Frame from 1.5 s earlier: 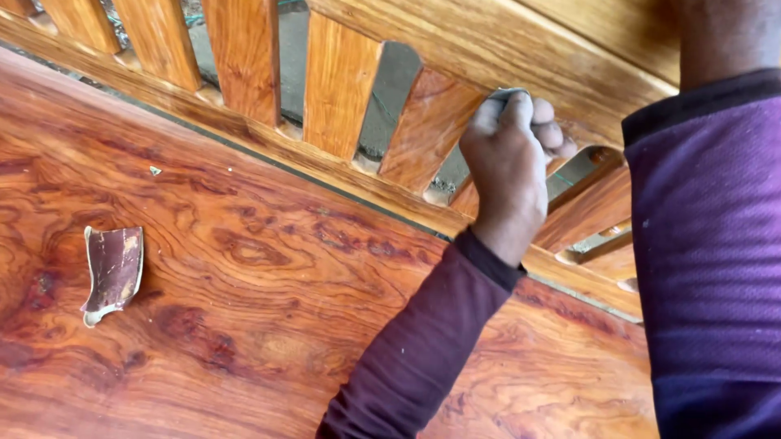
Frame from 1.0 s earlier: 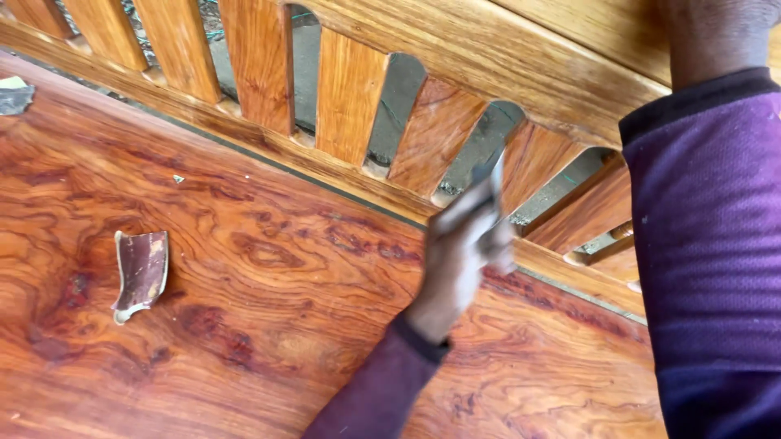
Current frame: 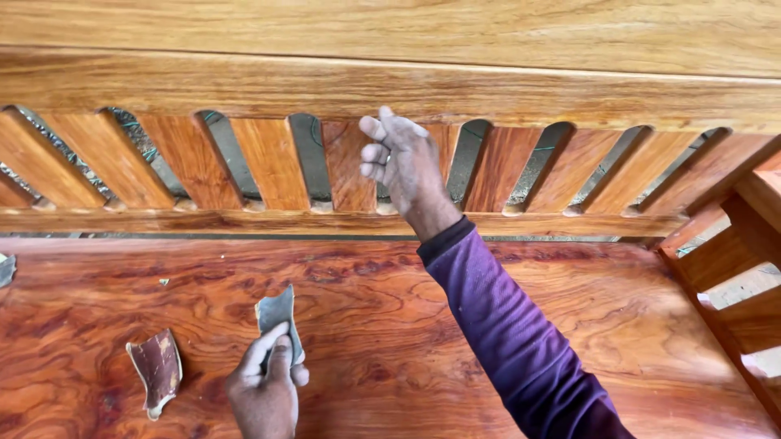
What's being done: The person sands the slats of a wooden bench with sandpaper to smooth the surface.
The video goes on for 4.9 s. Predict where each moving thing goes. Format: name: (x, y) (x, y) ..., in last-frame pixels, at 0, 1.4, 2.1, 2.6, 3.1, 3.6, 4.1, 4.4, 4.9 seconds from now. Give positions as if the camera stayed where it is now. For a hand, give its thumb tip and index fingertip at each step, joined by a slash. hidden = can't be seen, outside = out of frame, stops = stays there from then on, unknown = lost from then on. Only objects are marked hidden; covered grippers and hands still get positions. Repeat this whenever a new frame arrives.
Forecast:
folded grey sandpaper piece: (278, 320) (388, 260) (474, 125) (419, 211) (465, 234) (454, 255) (503, 170) (491, 171) (492, 138)
left hand: (285, 338)/(289, 327) (384, 291)/(387, 259) (459, 156)/(449, 151) (408, 235)/(407, 215) (472, 282)/(475, 259) (436, 301)/(438, 276) (414, 310)/(409, 300) stops
right hand: (391, 110)/(379, 116) (502, 272)/(501, 268) (492, 258)/(490, 257) (500, 258)/(494, 257) (481, 254)/(463, 266) (447, 280)/(437, 272) (531, 189)/(529, 182) (503, 188)/(516, 182) (511, 135)/(498, 130)

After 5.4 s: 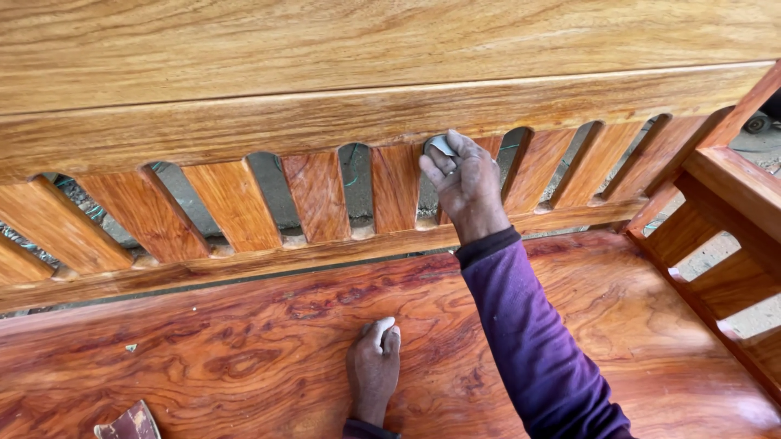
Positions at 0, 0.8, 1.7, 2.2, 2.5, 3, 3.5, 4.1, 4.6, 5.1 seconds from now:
folded grey sandpaper piece: (439, 145) (441, 144) (437, 187) (436, 150) (435, 143) (433, 140) (429, 146) (434, 148) (438, 152) (432, 147)
right hand: (460, 135)/(450, 134) (467, 136)/(458, 135) (452, 179)/(452, 186) (460, 139)/(451, 141) (458, 136)/(449, 139) (459, 134)/(450, 139) (453, 136)/(445, 140) (459, 136)/(451, 143) (460, 137)/(446, 141) (444, 136)/(436, 144)

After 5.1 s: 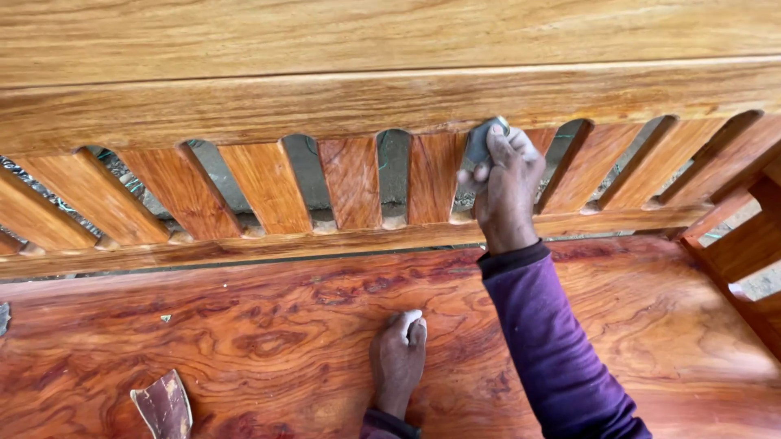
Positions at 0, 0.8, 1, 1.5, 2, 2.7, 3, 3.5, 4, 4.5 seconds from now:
folded grey sandpaper piece: (483, 141) (474, 140) (476, 141) (482, 145) (486, 141) (487, 150) (484, 127) (465, 139) (467, 140) (479, 138)
right hand: (497, 130)/(488, 139) (485, 128)/(476, 140) (485, 131)/(478, 145) (501, 131)/(493, 138) (520, 131)/(508, 133) (510, 134)/(496, 140) (497, 120)/(486, 138) (465, 135)/(465, 147) (474, 130)/(470, 138) (500, 127)/(490, 137)

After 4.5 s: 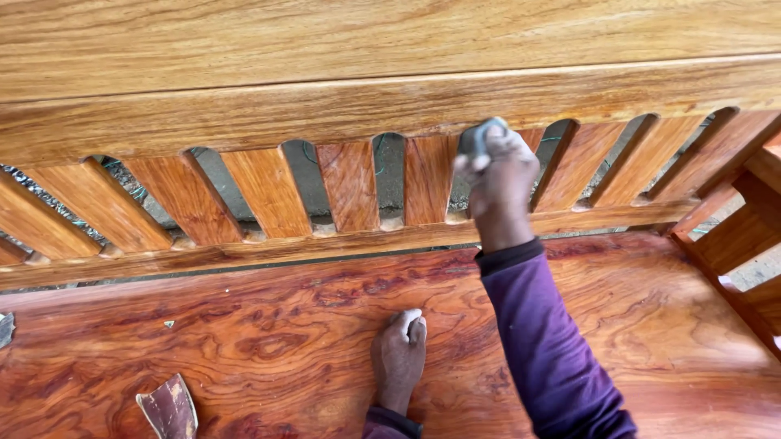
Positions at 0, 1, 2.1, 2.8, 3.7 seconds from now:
folded grey sandpaper piece: (480, 137) (486, 137) (485, 148) (519, 236) (577, 145)
left hand: (420, 319)/(417, 313) (419, 317)/(416, 311) (441, 241)/(438, 231) (480, 143)/(467, 117) outside
right hand: (499, 125)/(490, 136) (493, 137)/(487, 133) (499, 144)/(496, 145) (535, 239)/(528, 243) (593, 135)/(581, 138)

